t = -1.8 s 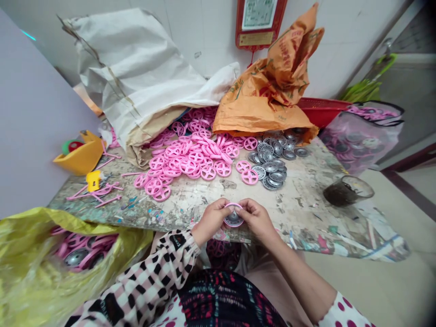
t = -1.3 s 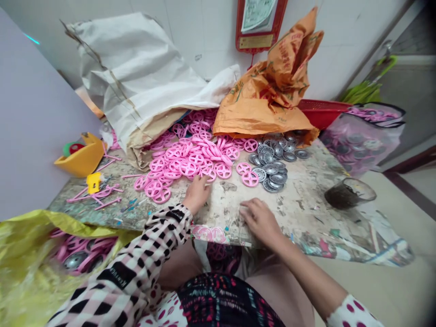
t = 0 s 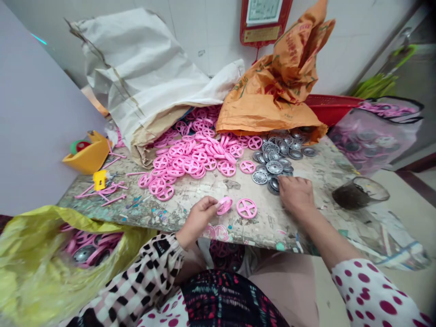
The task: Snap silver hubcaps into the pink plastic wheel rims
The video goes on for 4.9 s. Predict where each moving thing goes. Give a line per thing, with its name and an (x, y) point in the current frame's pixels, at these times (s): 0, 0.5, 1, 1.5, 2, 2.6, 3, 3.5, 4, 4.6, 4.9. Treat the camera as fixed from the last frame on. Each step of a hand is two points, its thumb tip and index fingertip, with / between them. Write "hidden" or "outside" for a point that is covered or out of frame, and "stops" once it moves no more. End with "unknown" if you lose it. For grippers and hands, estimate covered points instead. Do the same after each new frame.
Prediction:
pink plastic wheel rim: (224, 205) (234, 211) (237, 216) (237, 216) (233, 253) hidden hidden hidden hidden hidden hidden
silver hubcap: (276, 184) (242, 203) (237, 213) (237, 224) (233, 254) hidden hidden hidden hidden hidden hidden
pink plastic wheel rim: (227, 168) (227, 168) (227, 168) (227, 168) (227, 168) (227, 168) (227, 167) (225, 188) (228, 200) (234, 211) (224, 251)
silver hubcap: (260, 177) (260, 177) (260, 177) (260, 177) (260, 177) (251, 186) (252, 188) (249, 189) (232, 200) (235, 214) (226, 255)
left hand: (221, 207)/(220, 208) (228, 218)/(234, 217) (237, 214)/(237, 206) (240, 217)/(235, 213) (229, 230)/(229, 218) (223, 175)/(221, 169) (226, 172)/(220, 171) (222, 189)/(220, 188) (233, 196)/(230, 194) (237, 206)/(232, 206) (221, 208)/(220, 202)
right hand: (279, 182)/(278, 179) (244, 197)/(246, 195) (242, 205)/(243, 203) (240, 215)/(235, 211) (243, 221)/(240, 214) (250, 193)/(248, 187) (240, 208)/(239, 202) (249, 194)/(250, 187) (238, 196)/(236, 190) (239, 206)/(237, 204) (231, 231)/(225, 225)

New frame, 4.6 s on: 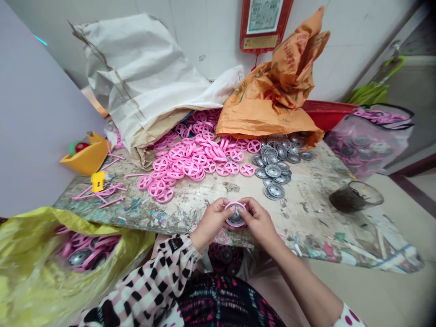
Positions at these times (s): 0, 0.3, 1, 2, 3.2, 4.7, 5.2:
pink plastic wheel rim: (242, 214) (242, 214) (242, 214) (242, 214) (239, 224) hidden hidden
pink plastic wheel rim: (236, 213) (225, 254) hidden hidden hidden hidden hidden
silver hubcap: (236, 217) (227, 258) hidden hidden hidden hidden hidden
pink plastic wheel rim: (247, 170) (247, 170) (237, 177) (241, 196) (241, 196) (230, 211) (233, 216)
silver hubcap: (261, 173) (261, 173) (261, 173) (257, 193) (239, 226) hidden hidden
silver hubcap: (276, 190) (276, 190) (276, 190) (276, 190) (276, 190) (276, 190) (234, 219)
pink plastic wheel rim: hidden (231, 168) (221, 175) (212, 185) stops
left hand: (238, 209)/(233, 208) (222, 211)/(221, 204) (219, 215)/(222, 211) (221, 218)/(223, 212) (238, 219)/(236, 220) (225, 211)/(224, 209) (234, 214)/(232, 211)
right hand: (239, 209)/(237, 207) (231, 234)/(226, 227) (224, 191)/(222, 181) (261, 192)/(259, 190) (246, 225)/(250, 214) (274, 189)/(278, 182) (242, 213)/(242, 211)

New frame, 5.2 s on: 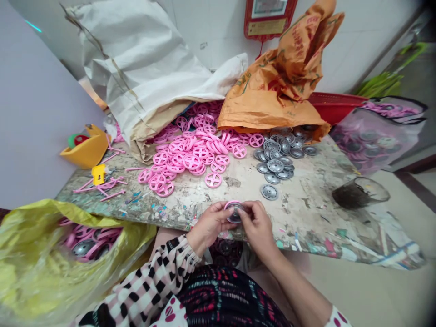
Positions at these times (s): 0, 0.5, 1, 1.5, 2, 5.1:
pink plastic wheel rim: (234, 211) (233, 219) (229, 246) hidden hidden hidden
silver hubcap: (234, 213) (233, 223) (231, 248) hidden hidden hidden
left hand: (235, 209)/(233, 205) (237, 214)/(232, 214) (225, 213)/(226, 208) (230, 205)/(231, 195) stops
right hand: (243, 208)/(243, 205) (237, 215)/(238, 212) (236, 238)/(230, 226) (263, 185)/(265, 174) (251, 147)/(255, 136) unknown

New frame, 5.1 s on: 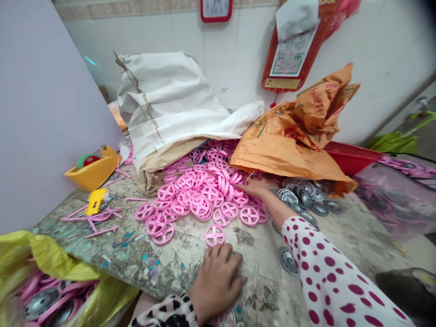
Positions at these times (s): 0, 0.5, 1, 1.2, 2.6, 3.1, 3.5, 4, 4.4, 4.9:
pink plastic wheel rim: hidden hidden hidden hidden (272, 257) (272, 257) (272, 257) (272, 257) (272, 257) (269, 285)
left hand: (244, 280)/(243, 260) (243, 282)/(241, 262) (244, 281)/(241, 262) (243, 281)/(242, 261) (244, 280)/(242, 260) (244, 280)/(243, 260) (245, 279)/(243, 259) (243, 282)/(243, 261) (242, 289)/(243, 268) (169, 209)/(161, 197)

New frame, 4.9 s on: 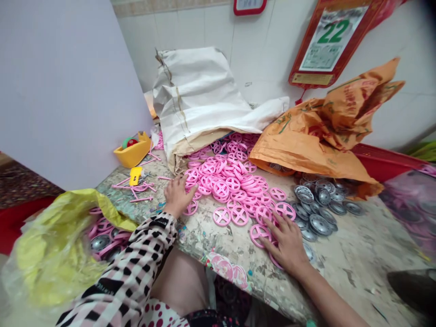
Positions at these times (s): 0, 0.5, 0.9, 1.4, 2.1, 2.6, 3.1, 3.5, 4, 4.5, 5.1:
silver hubcap: (308, 252) (308, 252) (308, 252) (308, 252) (308, 252) (303, 247) (288, 251) (270, 268) (263, 293) hidden hidden
pink plastic wheel rim: hidden hidden hidden hidden (223, 214) (239, 224) (270, 253) (275, 274) (267, 294) hidden hidden
pink plastic wheel rim: (278, 258) (278, 257) (285, 261) (285, 261) (285, 261) (285, 261) (285, 261) (285, 261) (285, 261) (285, 261) (278, 268)
silver hubcap: hidden hidden hidden hidden (312, 233) (312, 233) (312, 233) (312, 233) (312, 233) (312, 233) (306, 247)
pink plastic wheel rim: (221, 216) (227, 224) hidden hidden hidden hidden hidden hidden hidden hidden hidden
left hand: (196, 186)/(189, 176) (234, 209)/(226, 194) (226, 207)/(225, 196) (206, 206)/(210, 202) (222, 223)/(221, 222) (237, 221)/(233, 222) (261, 245)/(261, 245) (279, 270)/(269, 259) (274, 292)/(266, 278) (263, 271)/(270, 267) (264, 269)/(263, 272)
right hand: (262, 237)/(263, 219) (262, 237)/(264, 218) (263, 236)/(265, 218) (265, 235)/(265, 218) (294, 272)/(289, 256) (301, 258)/(301, 246) (313, 259)/(303, 245) (286, 273)/(286, 255) (275, 292)/(272, 284) (314, 259)/(307, 252) (311, 252)/(312, 246)

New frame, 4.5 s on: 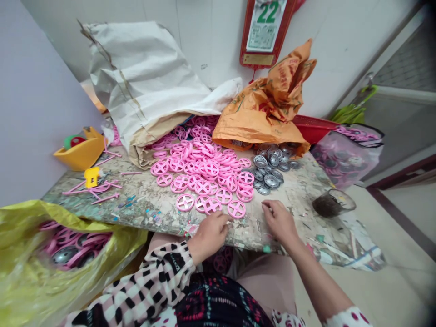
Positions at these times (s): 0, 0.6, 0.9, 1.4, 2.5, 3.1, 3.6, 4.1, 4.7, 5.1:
pink plastic wheel rim: (236, 209) (233, 217) (234, 220) (235, 221) hidden hidden hidden hidden hidden hidden
silver hubcap: (263, 189) (260, 201) (261, 204) (235, 225) hidden hidden hidden hidden hidden hidden
pink plastic wheel rim: hidden hidden hidden hidden hidden hidden hidden (212, 213) (212, 219) (213, 223)
silver hubcap: hidden hidden hidden hidden hidden (249, 179) (248, 182) (250, 198) (248, 199) (244, 226)
left hand: (227, 226)/(233, 221) (229, 224)/(230, 227) (228, 230)/(228, 231) (237, 219)/(234, 216) (222, 223)/(223, 210) (223, 223)/(222, 205) (224, 223)/(222, 206) (213, 218)/(215, 205) (209, 227)/(211, 226) (213, 229)/(215, 221)
right hand: (264, 206)/(260, 204) (264, 203)/(265, 199) (258, 205)/(261, 197) (243, 221)/(246, 220) (245, 193)/(249, 184) (229, 191)/(229, 182) (247, 187)/(250, 179) (250, 204)/(251, 195) (252, 202)/(248, 194) (246, 229)/(243, 219)

